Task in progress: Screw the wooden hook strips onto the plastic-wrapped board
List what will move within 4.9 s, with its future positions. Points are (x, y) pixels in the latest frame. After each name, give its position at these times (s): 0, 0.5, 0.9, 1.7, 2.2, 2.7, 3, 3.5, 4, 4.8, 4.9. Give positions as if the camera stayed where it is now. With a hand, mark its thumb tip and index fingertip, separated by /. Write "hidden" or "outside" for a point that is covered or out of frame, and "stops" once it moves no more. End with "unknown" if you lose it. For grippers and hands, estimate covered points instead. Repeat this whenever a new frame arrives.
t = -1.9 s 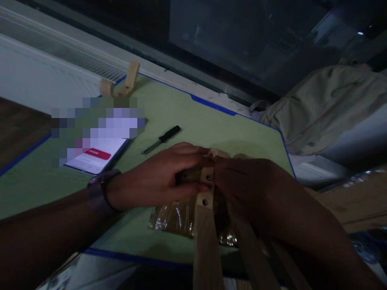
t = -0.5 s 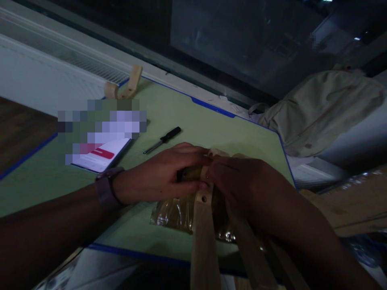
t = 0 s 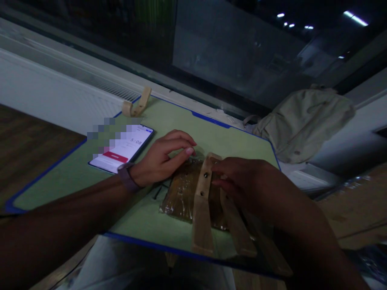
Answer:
black-handled screwdriver: (175, 141) (178, 139) (177, 139) (253, 106) (207, 137) (207, 150) (210, 152) (233, 168) (222, 159) (212, 154) (211, 152)
left hand: (193, 151)/(194, 156) (177, 137)/(179, 135) (183, 143)/(180, 135) unknown
right hand: (216, 179)/(207, 177) (268, 166)/(258, 165) (257, 161)/(255, 160) (245, 162)/(243, 164) (246, 163)/(243, 165) (246, 165)/(243, 167) (246, 165)/(243, 166) (245, 166)/(242, 166) (242, 165)/(240, 165) stops

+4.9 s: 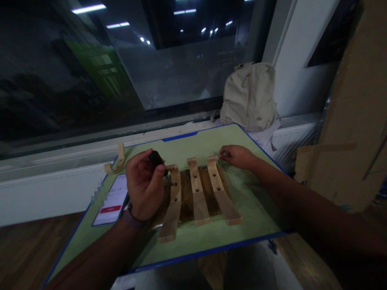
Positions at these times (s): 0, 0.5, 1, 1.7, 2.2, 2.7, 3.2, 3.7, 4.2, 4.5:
left hand: (165, 165)/(149, 153) (161, 164)/(150, 152) (167, 165)/(154, 146) (168, 165)/(153, 151) (170, 166)/(154, 149) (166, 165)/(148, 153) (166, 167)/(152, 152) (163, 167)/(153, 153) (164, 167)/(151, 154) (165, 167)/(148, 152)

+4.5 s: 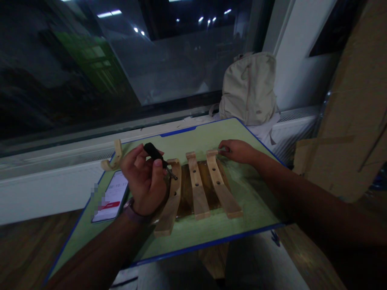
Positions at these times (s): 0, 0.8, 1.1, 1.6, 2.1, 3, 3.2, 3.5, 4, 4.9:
small dark screw: (175, 178) (176, 178) (174, 179) (172, 178) hidden hidden (166, 181) (171, 178) (175, 177) (174, 177)
left hand: (163, 161)/(145, 147) (164, 160)/(149, 148) (159, 160)/(147, 143) (168, 161)/(151, 142) (166, 162)/(157, 140) (168, 160)/(159, 140) (162, 160)/(157, 141) (166, 159)/(156, 143) (168, 158)/(148, 141) (164, 158)/(149, 138)

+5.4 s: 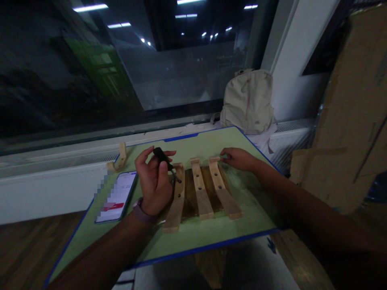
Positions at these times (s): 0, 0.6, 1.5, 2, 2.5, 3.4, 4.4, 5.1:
left hand: (166, 161)/(155, 149) (166, 162)/(157, 145) (173, 163)/(164, 148) (174, 163)/(163, 148) (177, 166)/(164, 148) (172, 163)/(161, 150) (165, 162)/(156, 145) (171, 162)/(162, 148)

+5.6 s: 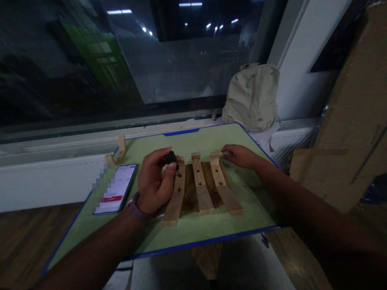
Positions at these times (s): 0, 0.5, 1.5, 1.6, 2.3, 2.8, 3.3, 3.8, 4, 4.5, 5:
left hand: (175, 165)/(169, 149) (174, 152)/(160, 139) (168, 156)/(164, 140) (173, 158)/(164, 144) (169, 155)/(161, 138) (169, 157)/(164, 139) (172, 159)/(165, 142) (170, 156)/(164, 140) (172, 159)/(166, 144) (173, 160)/(167, 145) (177, 159)/(169, 145)

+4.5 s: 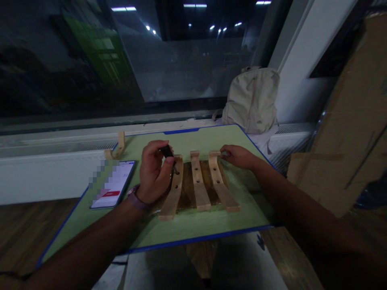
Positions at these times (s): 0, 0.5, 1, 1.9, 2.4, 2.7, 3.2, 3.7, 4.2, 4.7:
left hand: (173, 156)/(167, 142) (176, 156)/(169, 142) (175, 155)/(167, 139) (173, 156)/(165, 144) (170, 154)/(167, 141) (171, 153)/(166, 133) (171, 155)/(168, 141) (175, 155)/(171, 140) (181, 162)/(175, 149) (176, 156)/(170, 140)

